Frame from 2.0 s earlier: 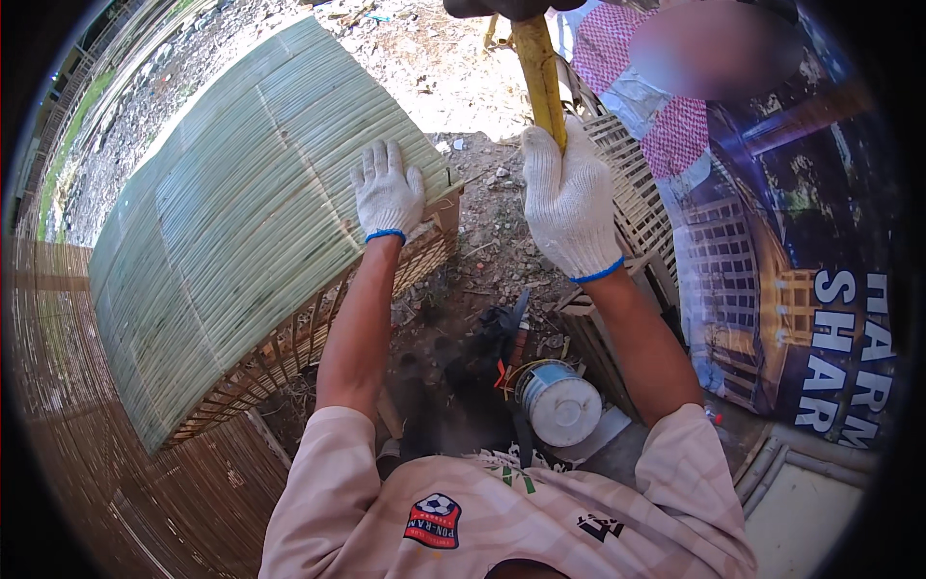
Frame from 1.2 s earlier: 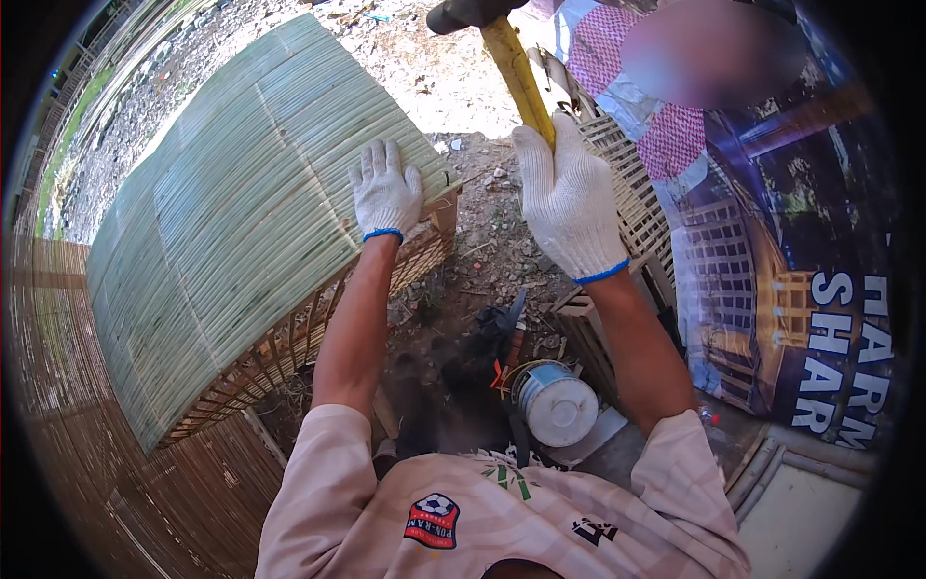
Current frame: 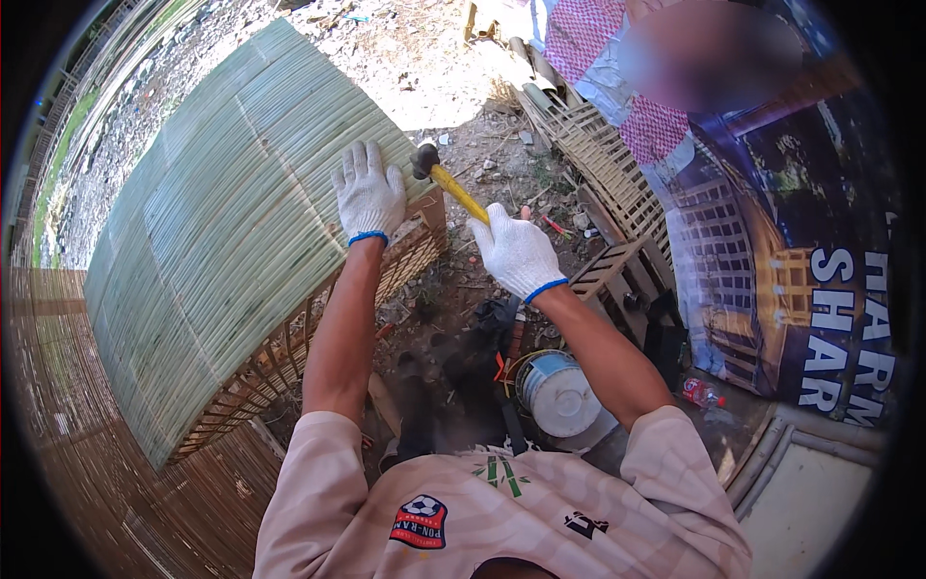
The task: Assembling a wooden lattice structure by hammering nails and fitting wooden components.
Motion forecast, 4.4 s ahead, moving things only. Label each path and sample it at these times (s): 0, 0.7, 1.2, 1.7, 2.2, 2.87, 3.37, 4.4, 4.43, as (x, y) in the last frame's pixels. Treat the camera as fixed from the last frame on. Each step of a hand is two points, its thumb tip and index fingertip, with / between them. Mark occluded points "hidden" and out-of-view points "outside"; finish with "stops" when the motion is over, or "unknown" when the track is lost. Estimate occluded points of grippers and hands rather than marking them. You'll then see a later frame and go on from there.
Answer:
ball-peen hammer with yellow and black handle: (460, 194) (469, 193) (501, 277) (503, 394) (529, 366) (505, 329) (442, 344) (372, 412) (372, 410)
left hand: (393, 166)/(368, 142) (390, 165)/(365, 140) (392, 166)/(367, 141) (428, 186)/(428, 168) (431, 171)/(423, 172) (441, 423)/(438, 428) (440, 446)/(446, 445) (375, 518)/(379, 516) (370, 516)/(374, 513)
right hand: (474, 217)/(496, 217) (478, 225)/(493, 232) (502, 304)/(509, 317) (496, 399)/(508, 417) (525, 377)/(533, 388) (509, 345)/(526, 334) (450, 364)/(471, 352) (388, 415)/(386, 406) (386, 413)/(381, 405)

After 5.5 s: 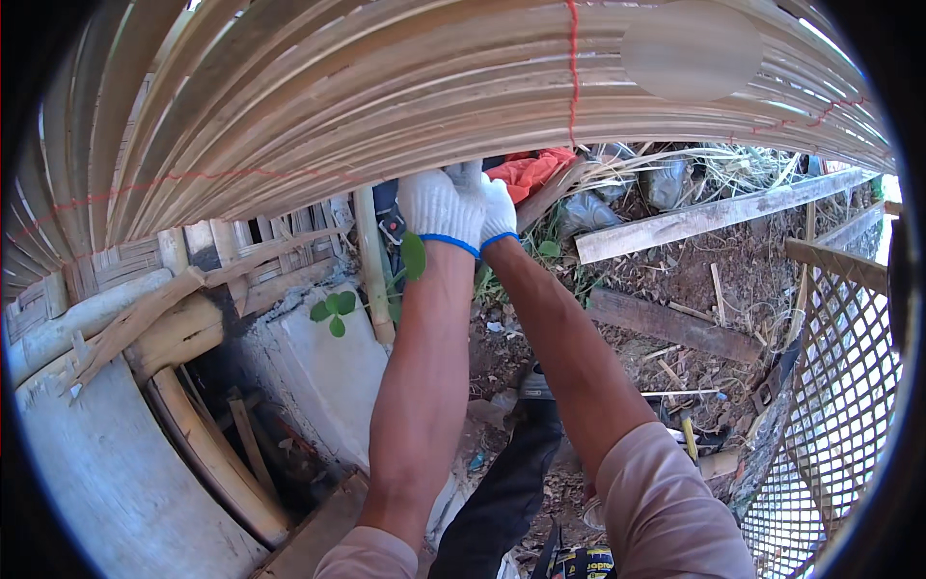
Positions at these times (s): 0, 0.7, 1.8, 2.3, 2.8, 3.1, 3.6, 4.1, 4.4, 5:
claw hammer with yellow and black handle: hidden hidden (687, 537) outside outside hidden hidden hidden hidden hidden
long dark brown wooden plank: (674, 326) (674, 326) (674, 326) (689, 334) (747, 552) hidden hidden hidden hidden hidden
hanging brown bamboo blind: (391, 94) (348, 72) hidden hidden hidden hidden hidden hidden hidden hidden
left hand: (407, 147)/(411, 130) (339, 113)/(366, 109) (633, 350)/(642, 313) (659, 355)/(672, 328) outside unknown
right hand: (441, 208)/(439, 198) (450, 210)/(455, 209) (674, 549)/(666, 549) outside outside unknown

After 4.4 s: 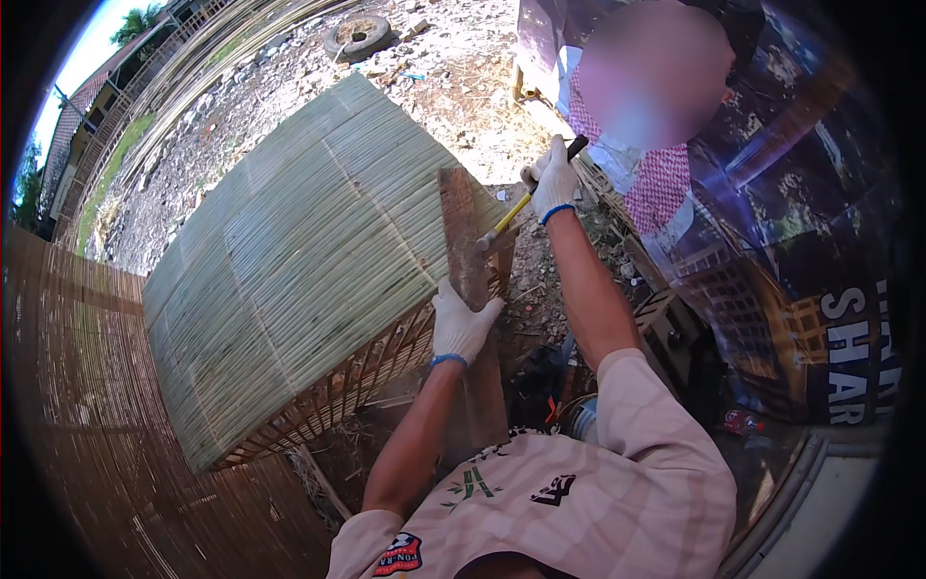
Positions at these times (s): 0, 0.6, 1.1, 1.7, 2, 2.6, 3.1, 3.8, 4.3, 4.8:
claw hammer with yellow and black handle: (522, 203) (513, 203) (517, 194) (514, 199) (511, 202) (515, 200) (516, 197) (517, 189) (511, 184) (504, 185)
long dark brown wooden plank: (472, 297) (484, 289) (482, 268) (469, 258) (456, 249) (451, 247) (462, 247) (466, 245) (459, 249) (459, 249)
left hand: (498, 303)/(448, 281) (515, 293)/(456, 282) (487, 262)/(446, 251) (448, 223)/(438, 242) (482, 197)/(476, 178) (488, 202)/(478, 191) (495, 198)/(481, 189) (495, 198)/(481, 189) (524, 133)/(531, 141) (600, 142)/(583, 169)
right hand: (557, 134)/(553, 159) (543, 126)/(540, 156) (545, 124)/(548, 150) (530, 129)/(533, 153) (545, 136)/(542, 161) (555, 144)/(549, 167) (598, 114)/(587, 141) (589, 109)/(580, 136) (571, 102)/(552, 127) (514, 210)/(510, 216)

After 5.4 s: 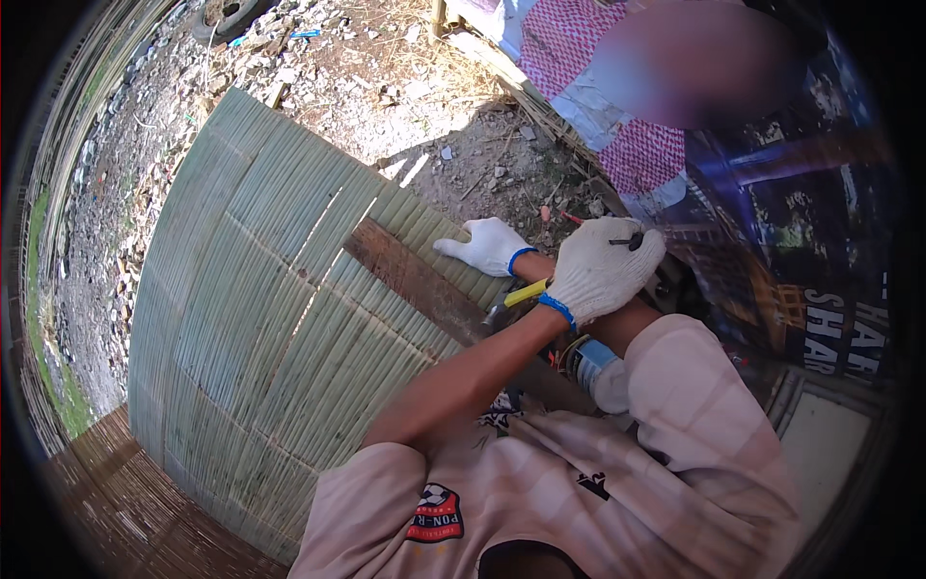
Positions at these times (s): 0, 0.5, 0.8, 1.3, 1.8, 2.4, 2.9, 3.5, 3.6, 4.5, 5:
claw hammer with yellow and black handle: (538, 287) (544, 294) (545, 298) (539, 294) (533, 291) (491, 420) (467, 481) (593, 501) (594, 494) (468, 371) (494, 352)
long dark brown wooden plank: (460, 316) (460, 316) (460, 316) (460, 316) (465, 368) (450, 478) (484, 435) (426, 450) (417, 474) (403, 471) (403, 471)
left hand: (654, 235)/(637, 239) (661, 255)/(645, 263) (659, 263)/(647, 268) (635, 244)/(620, 252) (618, 187)/(588, 226) (623, 238)/(598, 249) (468, 451)/(473, 438) (543, 486)/(556, 478) (544, 478)/(556, 470) (454, 413)/(460, 411) (455, 438)/(462, 436)
right hand: (441, 247)/(471, 241) (445, 255)/(472, 247) (442, 255)/(471, 247) (518, 252)/(502, 246) (508, 392)/(514, 365) (494, 448)/(484, 427) (506, 427)/(490, 415) (429, 486)/(412, 479) (416, 498)/(405, 500) (472, 372)/(479, 369) (502, 358)/(507, 354)

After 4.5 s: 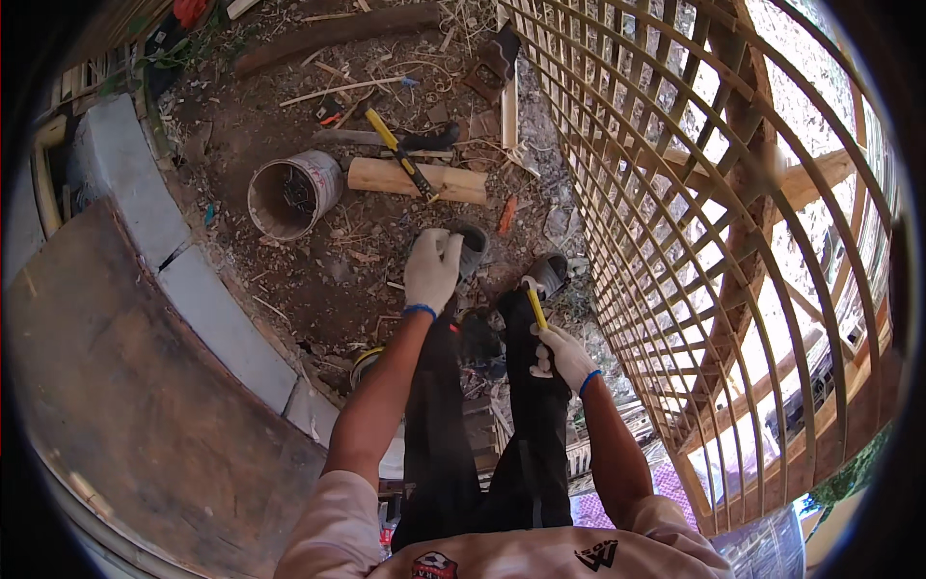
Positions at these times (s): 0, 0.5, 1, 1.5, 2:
ball-peen hammer with yellow and black handle: (394, 146) (374, 155) (481, 478) (786, 510) (734, 505)
claw hammer with yellow and black handle: (538, 313) (559, 377) (621, 551) outside outside
left hand: (462, 238)/(449, 239) (374, 185)/(373, 200) (374, 528)/(339, 518) (797, 546)/(821, 516) (757, 521)/(772, 495)
right hand: (545, 331)/(533, 332) (553, 394)/(544, 390) (654, 555)/(626, 553) outside outside

